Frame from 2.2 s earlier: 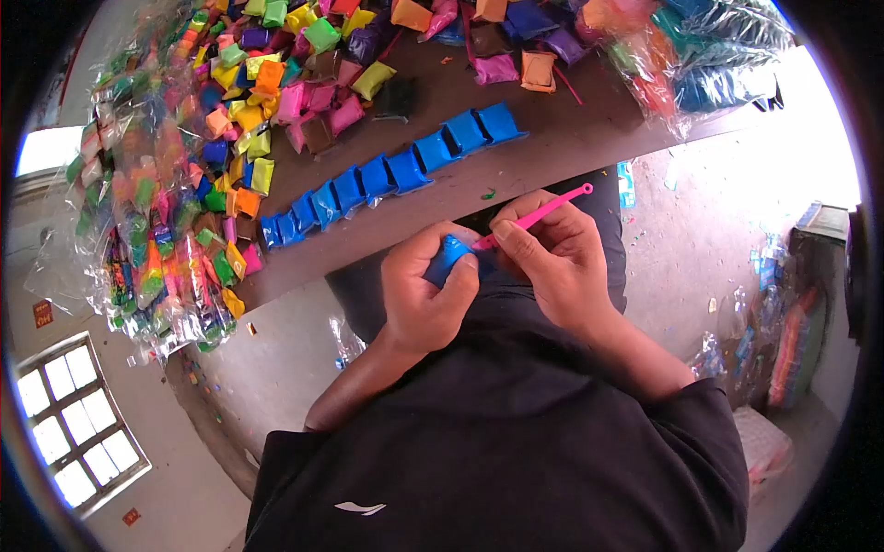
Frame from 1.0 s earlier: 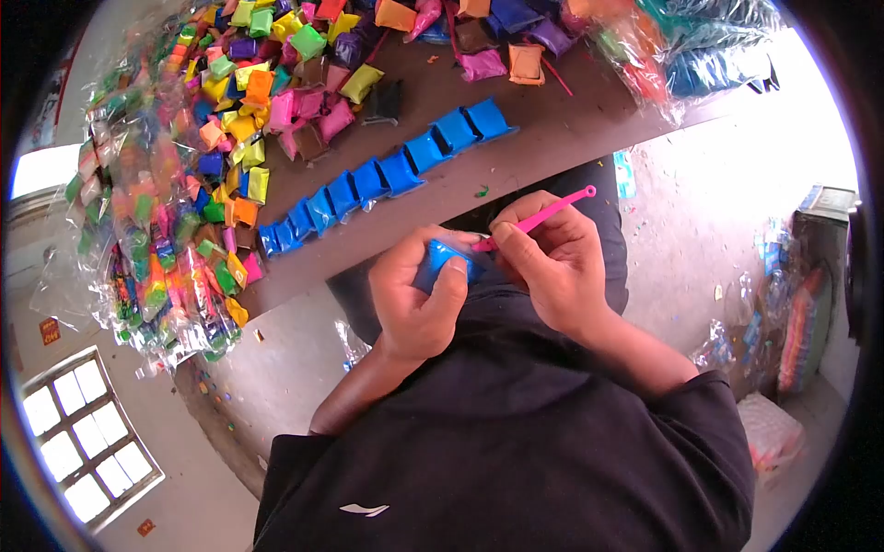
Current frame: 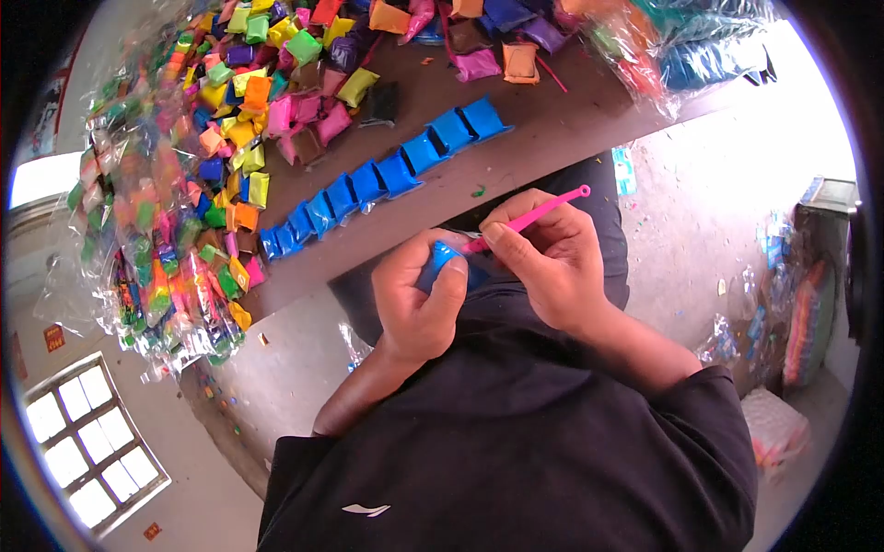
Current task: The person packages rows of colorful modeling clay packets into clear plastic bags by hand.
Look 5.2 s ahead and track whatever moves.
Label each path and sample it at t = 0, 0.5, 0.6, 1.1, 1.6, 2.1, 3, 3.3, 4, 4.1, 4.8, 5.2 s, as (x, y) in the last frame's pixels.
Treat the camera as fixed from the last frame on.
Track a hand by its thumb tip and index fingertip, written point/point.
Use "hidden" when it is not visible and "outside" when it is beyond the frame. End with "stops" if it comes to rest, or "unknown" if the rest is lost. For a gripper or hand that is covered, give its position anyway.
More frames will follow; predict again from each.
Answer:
pink plastic clay knife: (528, 218) (525, 214) (522, 215) (524, 214) (533, 218) (529, 221) (526, 234) (539, 222) (561, 217) (577, 236) (555, 233) (545, 231)
blue clay packet: (443, 265) (461, 273) (457, 271) (470, 283) (468, 287) (468, 286) (455, 265) (459, 259) (460, 253) (459, 252) (467, 256) (465, 261)
left hand: (453, 260)/(462, 247) (467, 266)/(481, 262) (461, 257)/(476, 251) (464, 260)/(485, 258) (450, 254)/(487, 269) (458, 255)/(477, 265) (475, 267)/(472, 265) (477, 262)/(473, 261) (458, 254)/(473, 247) (457, 252)/(473, 247) (455, 229)/(475, 245) (448, 243)/(475, 252)
right hand: (493, 227)/(491, 232) (494, 229)/(495, 235) (494, 226)/(493, 231) (497, 223)/(492, 221) (498, 233)/(493, 230) (494, 234)/(489, 234) (482, 235)/(485, 227) (486, 216)/(488, 226) (525, 191)/(513, 209) (523, 203)/(511, 212) (524, 234)/(499, 235) (517, 233)/(491, 227)

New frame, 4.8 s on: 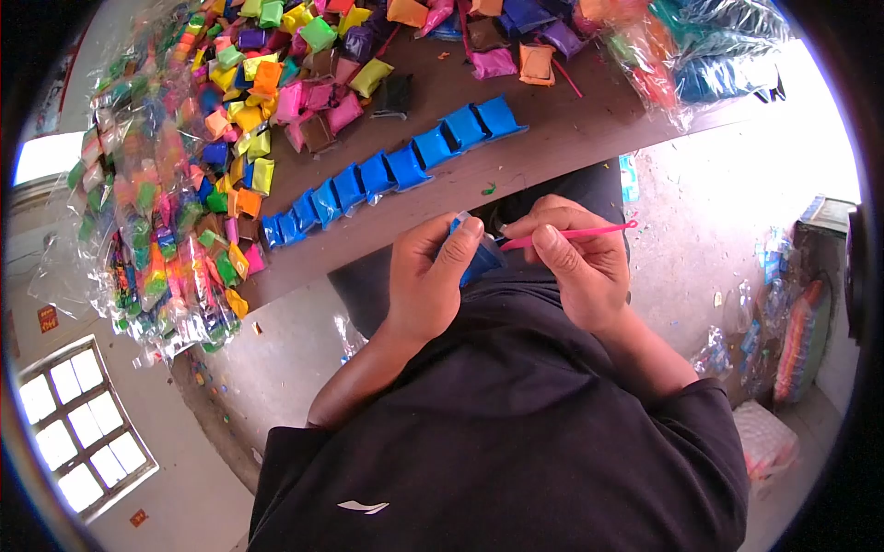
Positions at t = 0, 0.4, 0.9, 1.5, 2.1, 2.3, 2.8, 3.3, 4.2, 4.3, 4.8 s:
pink plastic clay knife: (569, 235) (561, 232) (556, 232) (547, 239) (541, 233) (542, 232) (541, 230) (535, 235) (542, 238) (541, 236) (553, 232)
blue clay packet: (478, 253) (475, 257) (476, 260) (477, 246) (468, 228) (467, 224) (465, 219) (459, 218) (482, 256) (482, 257) (491, 263)
left hand: (468, 225)/(486, 243) (459, 238)/(485, 249) (467, 241)/(467, 267) (467, 229)/(475, 233) (492, 245)/(480, 218) (487, 233)/(473, 213) (479, 232)/(466, 220) (485, 237)/(477, 219) (473, 221)/(478, 214) (477, 223)/(478, 215) (468, 224)/(486, 215)
right hand: (539, 233)/(513, 234) (534, 232)/(506, 225) (527, 232)/(501, 228) (514, 224)/(502, 219) (503, 235)/(505, 230) (503, 233)/(507, 229) (505, 227)/(507, 227) (500, 230)/(496, 229) (506, 239)/(495, 219) (502, 253)/(494, 219) (511, 241)/(504, 233)

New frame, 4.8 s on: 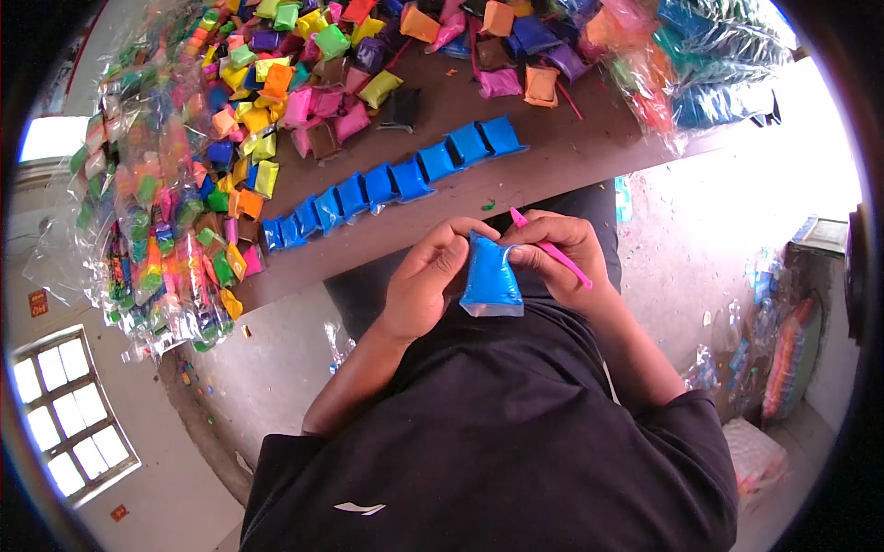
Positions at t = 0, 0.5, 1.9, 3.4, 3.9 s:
pink plastic clay knife: (551, 248) (547, 240) (542, 246) (558, 211) (621, 192)
blue clay packet: (490, 276) (492, 265) (478, 218) (506, 204) (538, 129)
left hand: (470, 237)/(488, 230) (455, 238)/(461, 225) (465, 253)/(460, 242) (512, 228)/(507, 181) (538, 145)/(551, 114)
right hand: (510, 256)/(504, 247) (507, 238)/(506, 240) (501, 250)/(509, 226) (517, 210)/(520, 185) (592, 169)/(598, 148)

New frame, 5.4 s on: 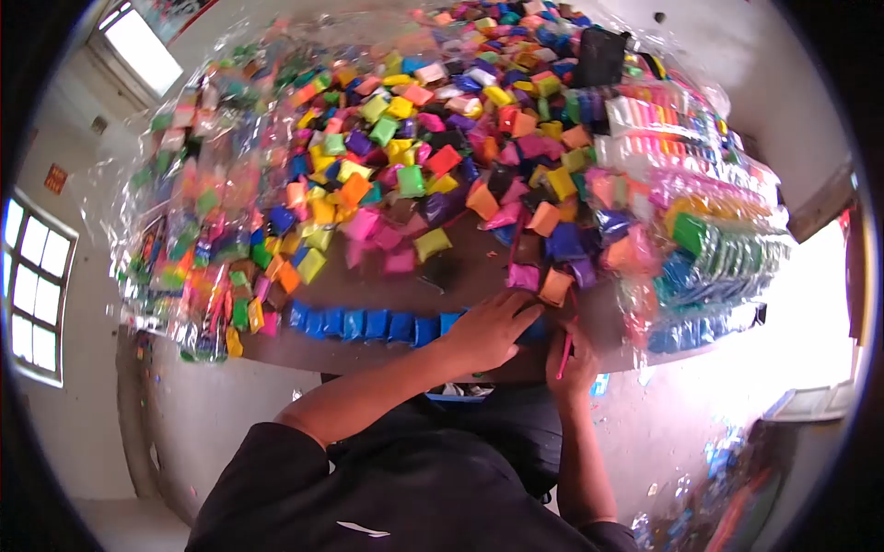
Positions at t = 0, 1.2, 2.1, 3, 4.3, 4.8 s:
pink plastic clay knife: (565, 353) (575, 349) (576, 353) (581, 349) (448, 301) (485, 311)
blue clay packet: hidden hidden hidden (292, 167) (384, 284) (383, 313)
pair of teal-blue and pink clay packets: hidden hidden hidden hidden (436, 282) (473, 314)
left hand: (514, 348)/(539, 306) (272, 273)/(276, 264) (301, 164)/(292, 150) (293, 164)/(289, 149) (387, 301)/(396, 236) (384, 331)/(385, 275)
right hand: (560, 336)/(561, 324) (569, 335)/(570, 318) (574, 335)/(575, 322) (572, 332)/(572, 323) (408, 313)/(435, 257) (460, 300)/(446, 280)

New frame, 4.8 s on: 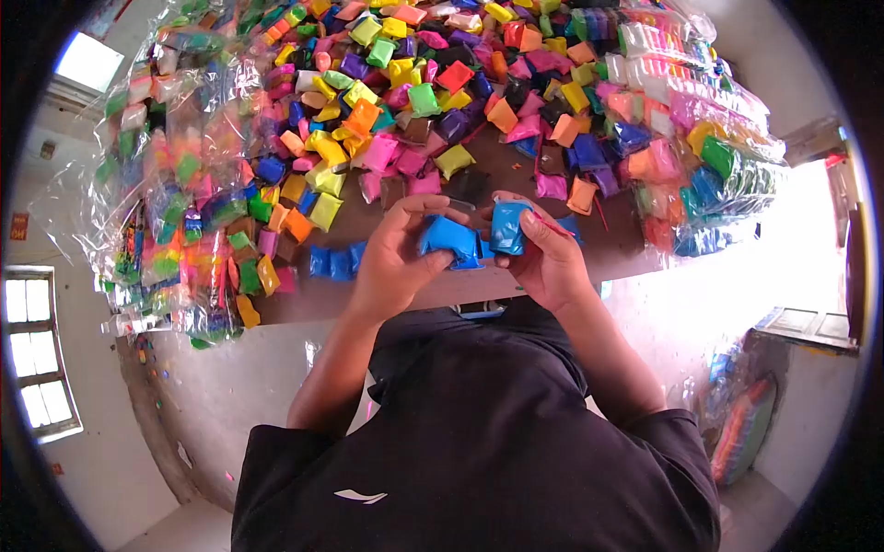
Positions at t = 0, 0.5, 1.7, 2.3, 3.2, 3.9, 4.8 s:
pink plastic clay knife: (550, 224) (505, 259) (579, 286) (600, 283) (590, 287) (560, 292) (570, 289)
blue clay packet: (449, 239) (424, 271) (548, 265) (573, 263) (553, 273) (508, 289) (512, 276)
pair of teal-blue and pink clay packets: (508, 228) (484, 142) stops
left hand: (455, 258)/(443, 197) (431, 265)/(424, 256) (441, 284)/(423, 247) (505, 285)/(503, 248) (563, 282)/(554, 265) (510, 288)/(509, 288) (522, 295)/(519, 281)
right hand: (526, 214)/(501, 196) (479, 285)/(473, 236) (548, 279)/(558, 259) (575, 277)/(583, 257) (557, 290)/(565, 266) (535, 291)/(534, 281) (526, 284)/(539, 275)

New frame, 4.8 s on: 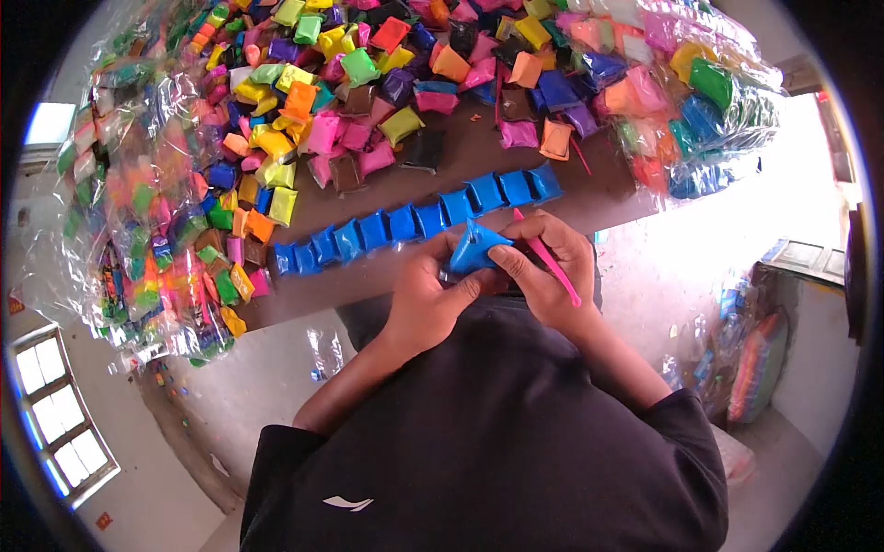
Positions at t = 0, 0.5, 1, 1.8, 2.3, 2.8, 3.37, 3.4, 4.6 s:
pink plastic clay knife: (547, 257) (538, 253) (522, 279) (526, 276) (548, 221) (538, 249) (534, 255) (534, 255) (546, 230)
blue clay packet: (475, 250) (468, 257) (462, 252) (461, 253) (471, 258) (473, 269) (488, 300) (490, 301) (470, 250)
left hand: (490, 270)/(486, 252) (483, 261)/(489, 260) (473, 266)/(466, 251) (473, 252)/(476, 267) (458, 248)/(480, 278) (467, 265)/(483, 284) (456, 270)/(475, 254) (456, 274)/(474, 258) (461, 288)/(448, 278)
right hand: (492, 257)/(508, 244) (530, 251)/(528, 250) (509, 263)/(515, 265) (516, 260)/(517, 260) (525, 213)/(521, 196) (502, 261)/(495, 245) (504, 272)/(497, 267) (503, 273)/(497, 268) (505, 242)/(503, 223)

